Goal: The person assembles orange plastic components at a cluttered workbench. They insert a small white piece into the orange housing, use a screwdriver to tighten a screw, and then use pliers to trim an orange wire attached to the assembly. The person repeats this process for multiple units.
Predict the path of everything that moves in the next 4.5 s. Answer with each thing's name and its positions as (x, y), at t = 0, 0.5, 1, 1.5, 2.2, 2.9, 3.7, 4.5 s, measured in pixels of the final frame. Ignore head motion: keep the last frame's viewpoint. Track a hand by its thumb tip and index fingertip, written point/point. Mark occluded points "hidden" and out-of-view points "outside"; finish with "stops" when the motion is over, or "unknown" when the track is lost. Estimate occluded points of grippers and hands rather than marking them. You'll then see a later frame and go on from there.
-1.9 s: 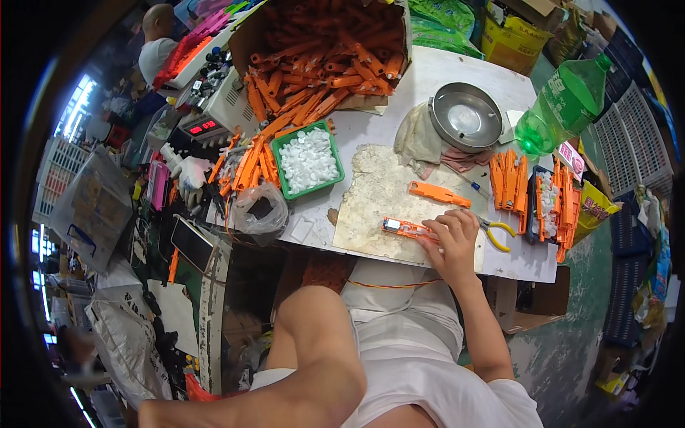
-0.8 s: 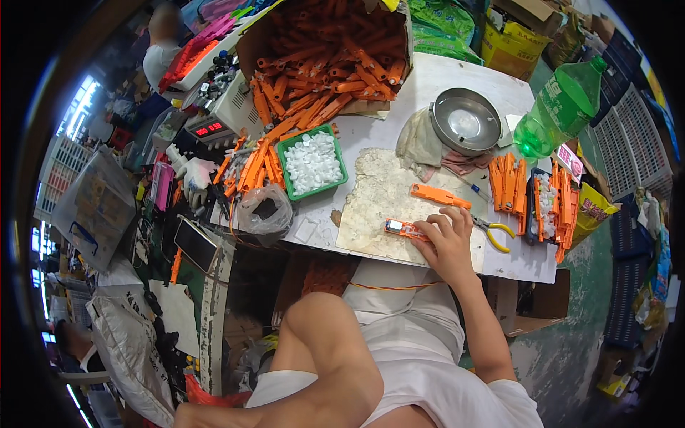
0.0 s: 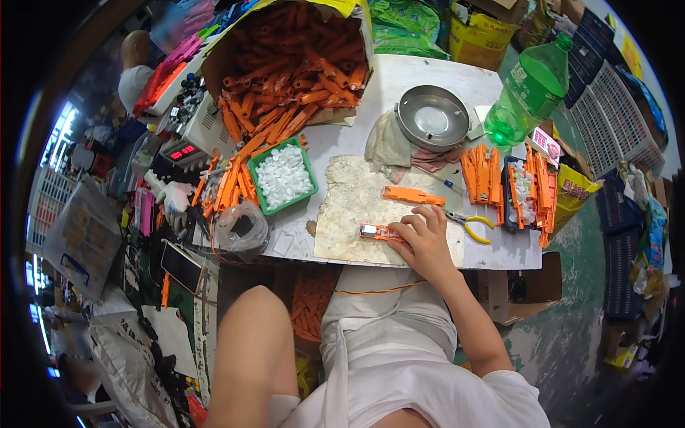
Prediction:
right hand: (391, 244)/(394, 229) (393, 245)/(395, 229) (393, 244)/(395, 228) (393, 244)/(395, 228) (391, 244)/(397, 225) (405, 256)/(405, 256) (448, 224)/(455, 214) (460, 223)/(461, 224)

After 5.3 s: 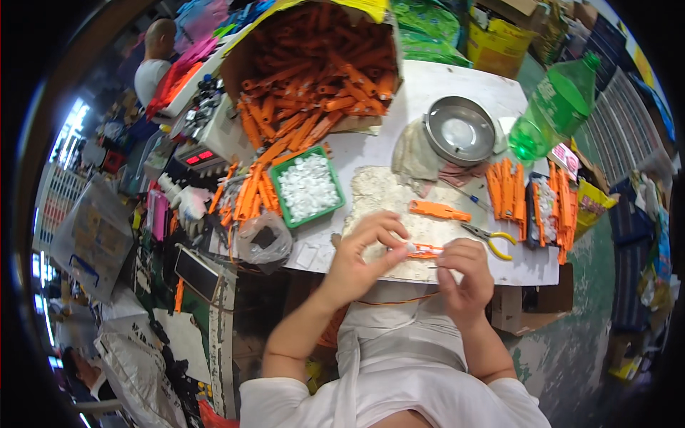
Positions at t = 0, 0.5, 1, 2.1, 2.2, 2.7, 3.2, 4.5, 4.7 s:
orange housing cover: (440, 211) (440, 211) (440, 211) (440, 211) (440, 211) (440, 211) (440, 211) (415, 244) (413, 246)
small white plastic piece: (410, 248) (438, 262) (434, 265) (433, 271) (433, 271) (432, 253) hidden hidden hidden
left hand: (401, 252)/(396, 249) (431, 269)/(428, 262) (431, 273)/(429, 257) (428, 276)/(430, 280) (429, 277)/(430, 280) (405, 266)/(402, 254) (398, 266)/(403, 250) (395, 265)/(382, 239) (390, 258)/(381, 234)
right hand: (437, 264)/(444, 259) (442, 268)/(449, 263) (439, 267)/(440, 259) (437, 276)/(442, 261) (437, 276)/(443, 261) (437, 256)/(440, 250) (414, 246)/(415, 240) (423, 256)/(419, 237) (415, 259)/(412, 240)

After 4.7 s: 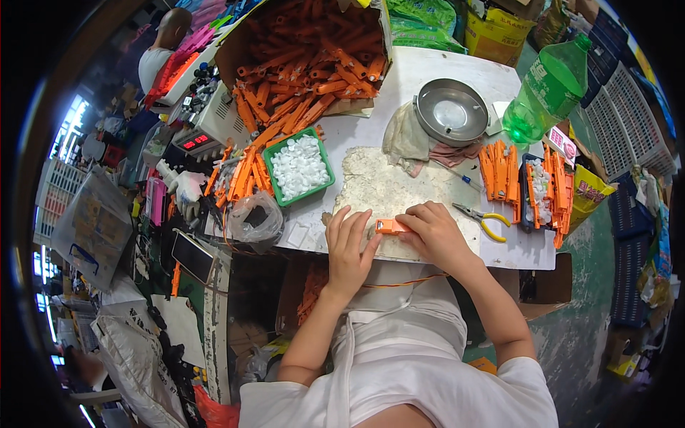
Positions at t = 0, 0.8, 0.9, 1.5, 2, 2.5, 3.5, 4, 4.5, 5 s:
orange housing half with metal insert: (400, 229) (413, 233) (410, 234) (398, 232) (412, 235) (435, 257) (443, 258) (438, 271) (412, 245) (395, 232)
orange housing cover: (402, 226) (413, 225) (410, 226) (397, 225) (414, 231) (437, 253) (446, 258) (443, 270) (416, 245) (400, 234)
left hand: (379, 238)/(370, 213) (385, 237)/(391, 222) (384, 238)/(390, 223) (388, 235)/(389, 221) (389, 242)/(388, 228) (419, 269)/(413, 252) (440, 272)/(436, 253) (439, 276)/(447, 265) (413, 267)/(423, 240) (388, 247)/(408, 221)
right hand: (405, 239)/(401, 219) (434, 247)/(441, 230) (434, 248)/(438, 232) (406, 242)/(418, 226) (432, 241)/(439, 227) (464, 253)/(453, 247) (471, 240)/(452, 244) (457, 238)/(442, 249) (485, 264)/(471, 263) (461, 268)/(446, 277)

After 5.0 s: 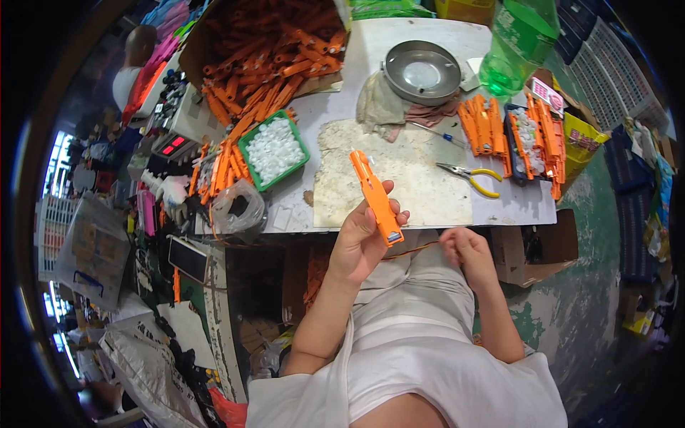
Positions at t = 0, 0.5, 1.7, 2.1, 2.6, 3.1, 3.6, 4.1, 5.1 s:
orange housing half with metal insert: (377, 199) (346, 221) (391, 188) (389, 183) (434, 116) (440, 119) (440, 119) (411, 125) hidden
orange housing cover: (376, 197) (345, 219) (391, 186) (389, 181) (434, 115) (440, 118) (440, 118) (410, 124) hidden
orange wire with yellow connector: (407, 253) (407, 253) (418, 263) (418, 263) (434, 226) (437, 226) (439, 228) (418, 237) (405, 276)
left hand: (369, 214)/(390, 186) (360, 208)/(352, 196) (411, 201)/(396, 180) (407, 193)/(392, 176) (392, 188)/(380, 169) (393, 192)/(392, 182) (395, 193)/(395, 184) (399, 192)/(400, 183) (307, 103)/(300, 102)
right hand: (456, 230)/(442, 243) (456, 225)/(455, 226) (403, 230)/(423, 213) (402, 221)/(420, 210) (431, 150)/(446, 154) (437, 146)/(454, 157) (437, 147)/(454, 156) (417, 161)/(425, 153) (425, 228)/(431, 224)

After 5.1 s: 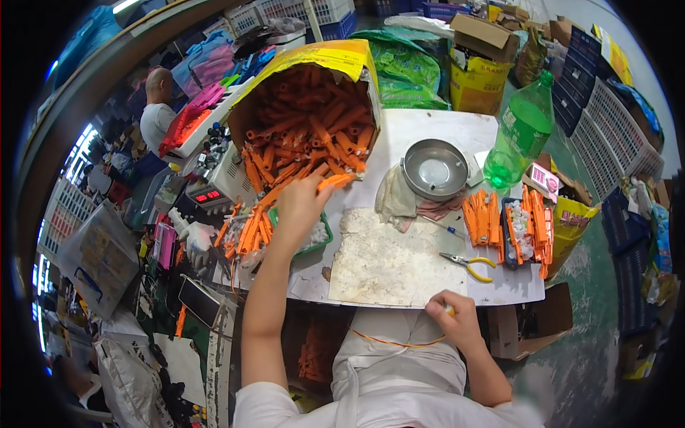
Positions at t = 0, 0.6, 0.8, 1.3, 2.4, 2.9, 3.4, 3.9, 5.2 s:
orange wire with yellow connector: (405, 346) (415, 322) (407, 333) (404, 334) (400, 323) stops
assembled orange plastic unit: (330, 184) (412, 277) (394, 264) (402, 262) (388, 271) (390, 289) (398, 300) (399, 303) (401, 286)
blue-handled screwdriver: (444, 227) (444, 227) (444, 227) (444, 227) (444, 227) (436, 251) (438, 285) (438, 290) (435, 312)
left hand: (331, 189)/(325, 186) (415, 299)/(403, 273) (404, 278)/(401, 264) (413, 273)/(404, 260) (396, 281)/(398, 268) (399, 299)/(395, 275) (402, 315)/(405, 285) (404, 318)/(407, 287) (405, 297)/(407, 268)
right hand: (423, 308)/(428, 304) (411, 274)/(420, 261) (400, 304)/(423, 286) (406, 296)/(421, 292) (468, 289)/(476, 286) (444, 259)/(443, 252) (451, 288)/(440, 294) (451, 296)/(446, 293) (446, 313)/(437, 322)

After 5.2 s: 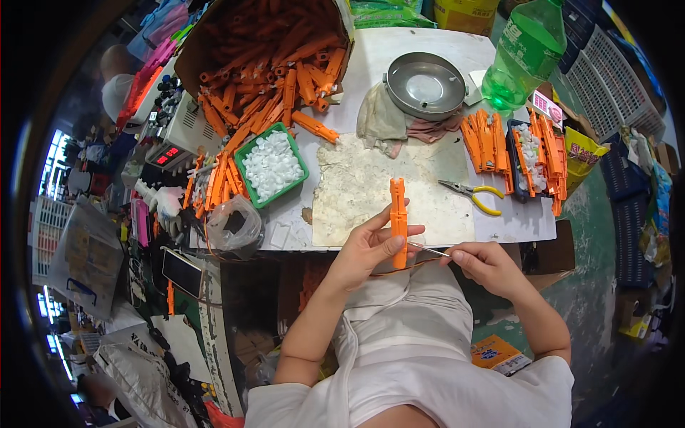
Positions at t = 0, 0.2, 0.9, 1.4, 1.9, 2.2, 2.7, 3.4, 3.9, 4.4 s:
assembled orange plastic unit: (398, 223) (400, 223) (431, 243) (384, 210) (386, 208) (388, 209) (389, 216) (389, 217) (389, 218) (381, 225)
blue-handled screwdriver: (441, 254) (442, 254) (466, 200) (425, 197) (435, 214) (437, 215) (435, 223) (434, 231) (433, 233) (440, 225)
left hand: (405, 237)/(404, 201) (406, 237)/(405, 201) (427, 244)/(437, 226) (395, 223)/(388, 191) (385, 224)/(383, 194) (385, 223)/(385, 194) (381, 227)/(389, 202) (383, 227)/(388, 204) (382, 230)/(388, 205) (386, 225)/(389, 206)
right hand: (454, 255)/(443, 264) (453, 251)/(442, 265) (456, 211)/(452, 195) (427, 207)/(422, 201) (449, 232)/(444, 212) (454, 231)/(448, 214) (448, 238)/(440, 223) (446, 247)/(439, 228) (446, 249)/(439, 230) (450, 244)/(446, 223)

